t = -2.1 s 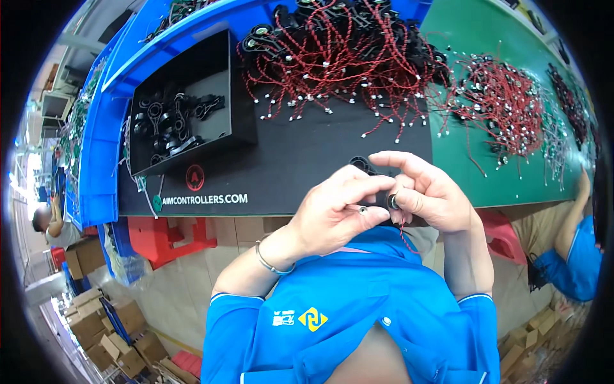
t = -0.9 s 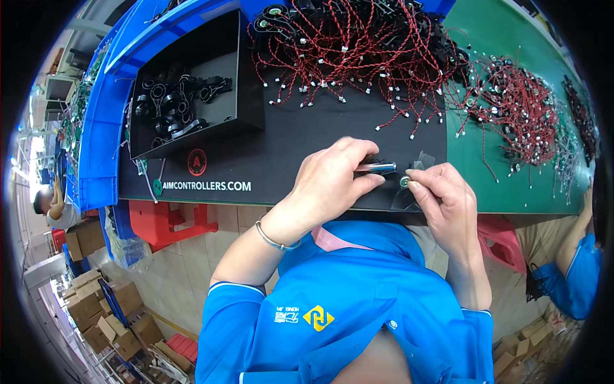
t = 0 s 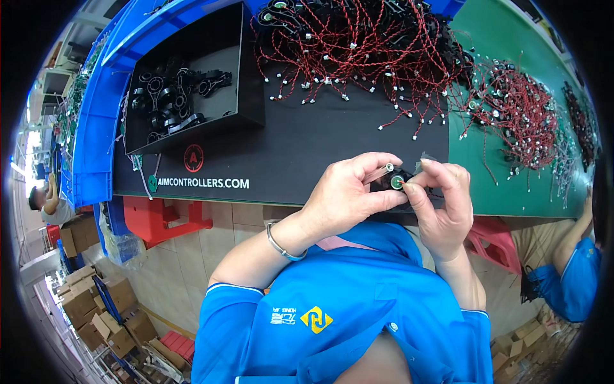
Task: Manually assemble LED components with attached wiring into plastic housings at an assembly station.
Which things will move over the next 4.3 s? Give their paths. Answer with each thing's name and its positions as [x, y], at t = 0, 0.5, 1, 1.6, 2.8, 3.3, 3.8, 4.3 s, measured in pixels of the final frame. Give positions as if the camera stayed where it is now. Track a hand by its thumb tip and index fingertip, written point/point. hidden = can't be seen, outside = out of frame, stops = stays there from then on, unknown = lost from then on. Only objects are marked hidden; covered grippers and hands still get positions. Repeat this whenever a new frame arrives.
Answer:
metal pressing rod: [378, 174] [378, 171] [354, 163] [351, 163] [311, 140] [327, 147] [294, 154] hidden
black plastic ring housing: [397, 176] [395, 176] [396, 170] [392, 173] [377, 161] [380, 160] [383, 159] outside
round LED with red twisted wire: [396, 181] [398, 181] [384, 174] [382, 176] [373, 163] [374, 159] [374, 155] outside
left hand: [397, 196]/[396, 163] [400, 196]/[398, 164] [384, 180]/[383, 157] [381, 182]/[381, 165] [321, 112]/[349, 164] [342, 116]/[357, 165] [311, 139]/[345, 163] [299, 193]/[328, 212]
right hand: [405, 185]/[420, 162] [406, 186]/[423, 164] [424, 194]/[432, 174] [424, 180]/[428, 178] [392, 181]/[393, 159] unknown

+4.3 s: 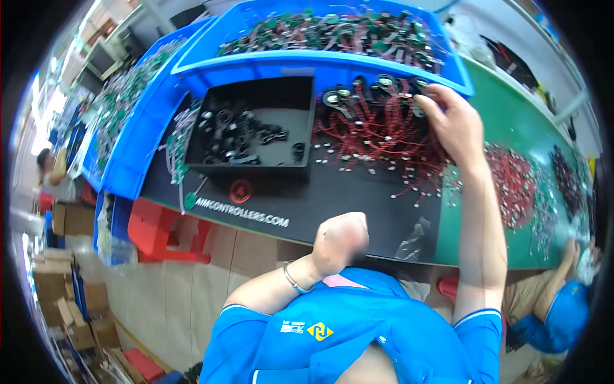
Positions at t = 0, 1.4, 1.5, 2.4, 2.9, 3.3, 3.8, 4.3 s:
metal pressing rod: hidden hidden [342, 214] [342, 211] [376, 267] [366, 277] [352, 268] [357, 263]
round LED with red twisted wire: hidden hidden [490, 232] [562, 185] [406, 258] [393, 254] [399, 250] [381, 251]
left hand: [349, 226]/[356, 247] [350, 224]/[353, 201] [350, 219]/[352, 198] [351, 221]/[351, 193] [394, 271]/[411, 245] [390, 262]/[391, 248] [377, 259]/[377, 230] [383, 263]/[385, 243]
right hand: [420, 98]/[430, 92] [492, 238]/[499, 236] [490, 233]/[497, 232] [565, 190]/[565, 174] [412, 257]/[403, 216] [398, 255]/[386, 248] [401, 253]/[396, 251] [391, 252]/[378, 247]

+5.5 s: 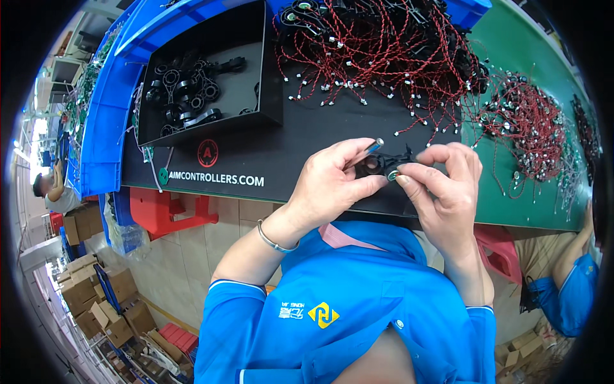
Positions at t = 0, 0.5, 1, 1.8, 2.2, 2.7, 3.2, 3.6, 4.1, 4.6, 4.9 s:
metal pressing rod: [364, 155] [384, 169] [373, 164] [363, 159] [343, 128] [318, 167] [340, 175] [267, 226] [242, 103] [236, 57] [249, 74]
black plastic ring housing: [382, 162] [384, 176] [387, 171] [388, 174] [372, 175] [373, 174] [380, 172] [391, 151] outside outside outside
round LED with red twisted wire: [393, 176] [391, 180] [391, 178] [373, 175] [365, 173] [372, 174] [380, 173] [383, 146] outside outside outside
left hand: [383, 182]/[379, 146] [392, 192]/[392, 159] [388, 188]/[387, 164] [377, 182]/[377, 169] [336, 140]/[359, 133] [324, 139]/[339, 187] [364, 155]/[361, 187] [270, 212]/[314, 214] [315, 188]/[291, 204] [230, 66]/[226, 60] [184, 21]/[176, 22]
right hand: [404, 181]/[409, 172] [402, 183]/[406, 177] [404, 186]/[405, 178] [414, 184]/[419, 158] [390, 188]/[391, 168] [387, 182]/[389, 167] [387, 182]/[390, 168] [409, 179]/[409, 159] outside [440, 181]/[448, 171] [453, 198]/[459, 189]

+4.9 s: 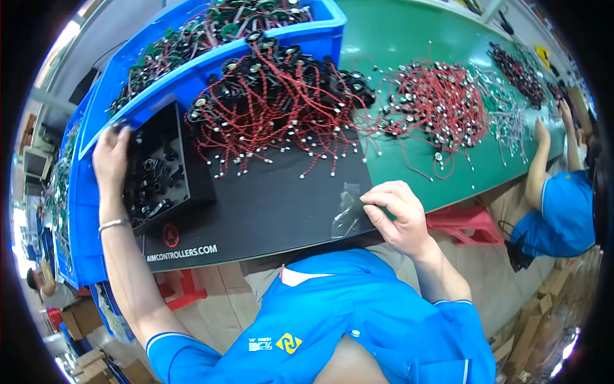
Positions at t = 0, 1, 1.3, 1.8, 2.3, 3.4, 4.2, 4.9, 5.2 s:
metal pressing rod: [183, 165] [259, 246] [287, 265] [293, 272] [272, 209] [278, 204] [294, 204] stops
black plastic ring housing: [123, 128] [287, 197] [287, 197] [287, 197] [290, 195] [326, 196] [332, 202] [333, 204] [328, 206]
round LED with red twisted wire: hidden [445, 195] [305, 246] [307, 248] [319, 237] [319, 211] stops
left hand: [125, 129]/[120, 129] [281, 231]/[269, 207] [318, 262]/[310, 229] [317, 258]/[308, 240] [268, 209]/[261, 184] [296, 205]/[299, 197] [305, 203]/[314, 202] [307, 202]/[319, 200] [318, 211]/[318, 197]
right hand: [368, 209]/[367, 200] [434, 200]/[437, 194] [314, 250]/[310, 241] [315, 249]/[310, 240] [325, 240]/[323, 235] [328, 217]/[324, 202] [334, 214]/[333, 205] [330, 213]/[334, 206] [330, 216]/[332, 210]

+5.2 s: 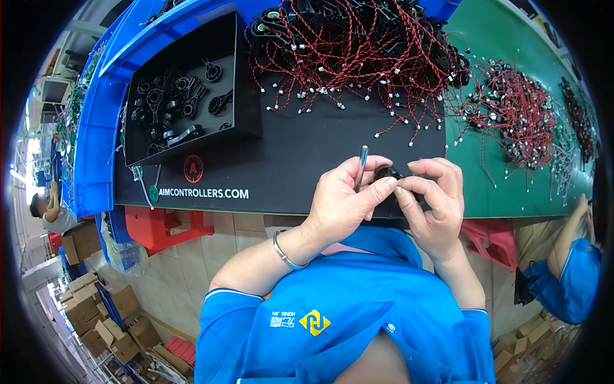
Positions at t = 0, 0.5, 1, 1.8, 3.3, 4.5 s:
metal pressing rod: [361, 168] [348, 161] [346, 155] [317, 144] [282, 214] hidden
black plastic ring housing: [388, 175] [384, 169] [381, 168] [372, 166] [476, 28] hidden
round LED with red twisted wire: [393, 183] [376, 168] [370, 165] [364, 161] [472, 18] hidden
left hand: [389, 181]/[389, 163] [376, 167]/[377, 154] [372, 163]/[372, 150] [318, 135]/[344, 166] [287, 190]/[313, 217] [240, 137]/[231, 104]
right hand: [399, 190]/[406, 184] [419, 186]/[423, 177] [413, 193]/[418, 171] [383, 192]/[384, 171] [482, 50]/[489, 51] [525, 182]/[526, 177]

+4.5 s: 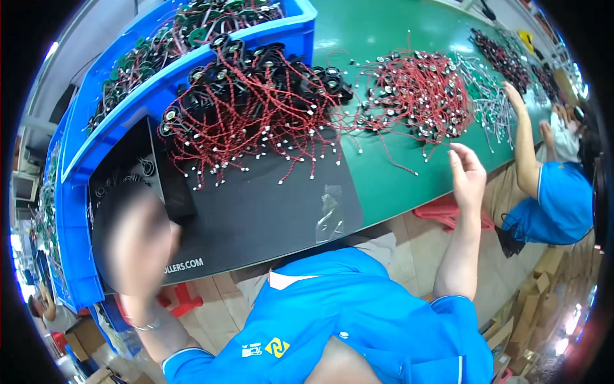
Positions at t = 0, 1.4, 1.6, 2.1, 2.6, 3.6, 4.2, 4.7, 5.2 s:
metal pressing rod: hidden [239, 227] [262, 257] [288, 230] [278, 229] [295, 276] [262, 216] [275, 223] [281, 230]
black plastic ring housing: hidden [265, 212] [264, 212] [264, 212] [264, 212] [264, 212] [275, 205] [294, 213] [298, 219]
round LED with red twisted wire: hidden [391, 172] [375, 180] [329, 234] [318, 232] [318, 255] [300, 223] [294, 223] [300, 225]
left hand: [174, 224]/[160, 202] [260, 228]/[239, 200] [282, 241]/[276, 216] [312, 232]/[327, 221] [308, 230]/[317, 220] [315, 266]/[315, 248] [270, 223]/[256, 203] [295, 233]/[286, 206] [301, 236]/[290, 208]
right hand: [451, 152]/[451, 146] [411, 157]/[408, 168] [408, 161]/[400, 171] [352, 225]/[352, 227] [355, 222]/[352, 225] [322, 255]/[317, 255] [308, 224]/[307, 216] [302, 224]/[305, 218] [309, 222]/[310, 219]

